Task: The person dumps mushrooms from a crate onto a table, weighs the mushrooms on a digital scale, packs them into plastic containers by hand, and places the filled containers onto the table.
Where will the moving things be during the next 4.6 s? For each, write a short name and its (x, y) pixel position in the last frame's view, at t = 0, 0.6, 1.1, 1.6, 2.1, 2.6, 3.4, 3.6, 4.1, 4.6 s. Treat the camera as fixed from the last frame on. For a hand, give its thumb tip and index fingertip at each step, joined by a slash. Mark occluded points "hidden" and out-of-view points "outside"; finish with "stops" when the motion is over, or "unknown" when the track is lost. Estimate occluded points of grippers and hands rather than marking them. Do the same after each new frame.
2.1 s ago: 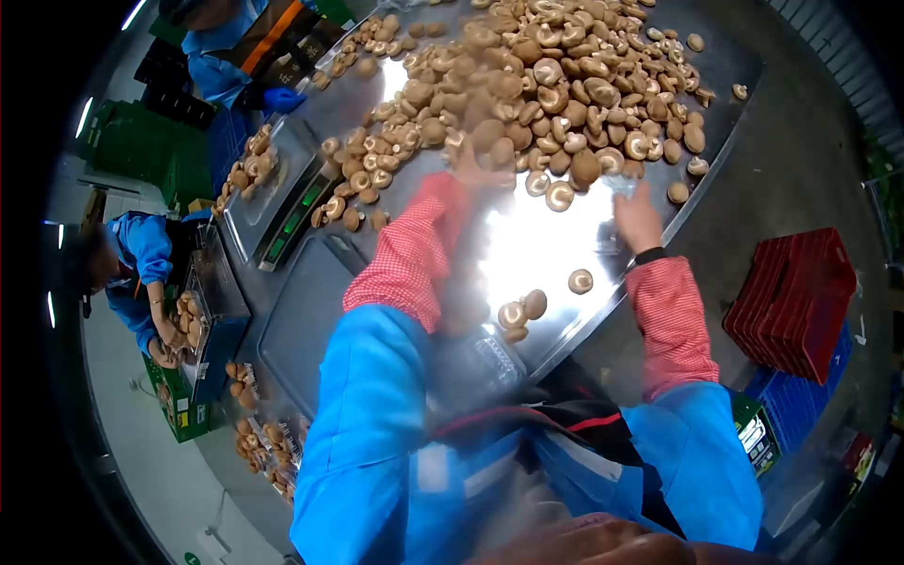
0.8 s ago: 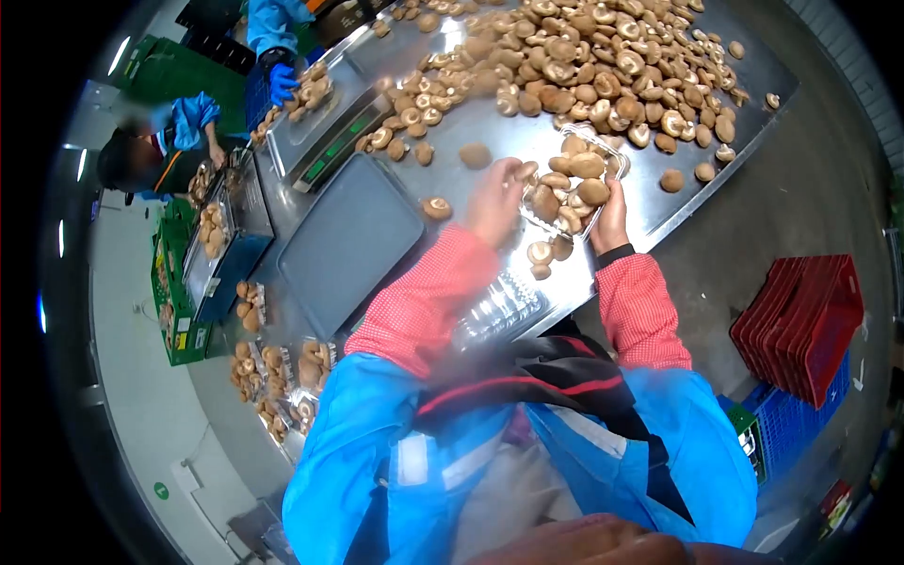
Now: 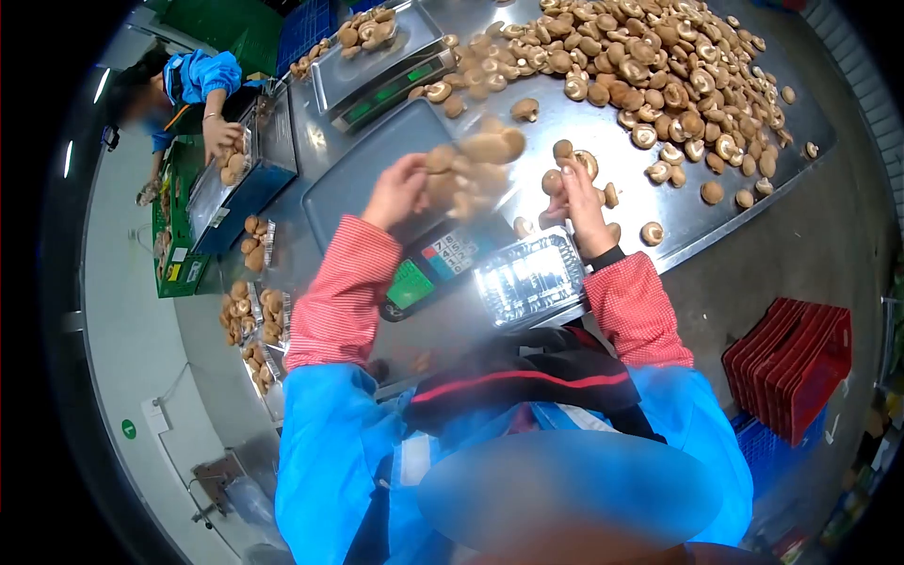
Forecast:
clear plastic tray of mushrooms: (473, 168) (402, 191) (402, 191) (404, 192) (407, 194) (407, 194) (262, 167) (239, 165) (229, 159) (229, 159)
clear plastic tray of mushrooms: (530, 278) (530, 278) (530, 278) (530, 278) (530, 278) (530, 278) (529, 283) (520, 289) (515, 289) (610, 255)
left hand: (425, 173)/(433, 160) (327, 208)/(330, 197) (359, 203)/(336, 178) (399, 220)/(362, 177) (410, 216)/(368, 185) (378, 237)/(353, 221) (262, 198)/(257, 199) (243, 186)/(238, 193) (410, 150)/(438, 158) (600, 234)/(621, 208)
right hand: (568, 167)/(558, 164) (592, 191)/(604, 174) (600, 178)/(607, 165) (412, 196)/(403, 179) (408, 174)/(396, 160) (483, 205)/(486, 200) (533, 322)/(537, 318) (532, 309)/(529, 303) (540, 249)/(543, 250) (629, 252)/(623, 225)

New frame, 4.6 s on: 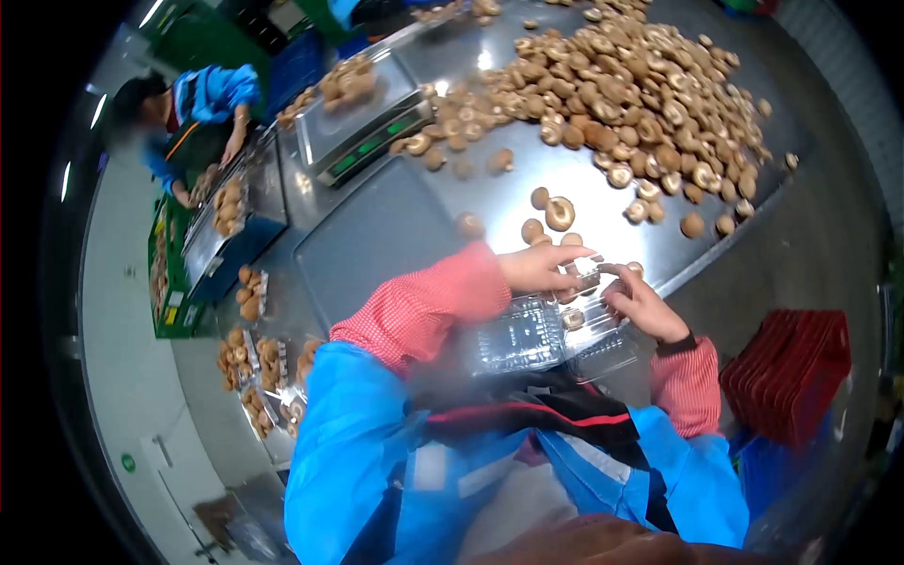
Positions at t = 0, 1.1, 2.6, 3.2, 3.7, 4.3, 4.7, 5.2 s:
clear plastic tray of mushrooms: (590, 299) (641, 193) (519, 210) (398, 236) (375, 253) (389, 241) (389, 240) (395, 238)
brown mushroom with pale stem: hidden hidden (586, 281) (423, 233) (395, 249) (412, 243) (417, 241) (423, 238)
left hand: (575, 284)/(596, 256) (608, 187)/(599, 131) (471, 217)/(478, 209) (350, 243)/(356, 231) (337, 259)/(341, 246) (395, 263)/(345, 228) (396, 263)/(359, 224) (364, 289)/(362, 287)
right hand: (606, 298)/(600, 271) (672, 177)/(684, 171) (583, 292)/(597, 260) (417, 255)/(419, 215) (382, 228)/(381, 207) (394, 209)/(389, 180) (389, 223)/(387, 195) (519, 364)/(522, 355)

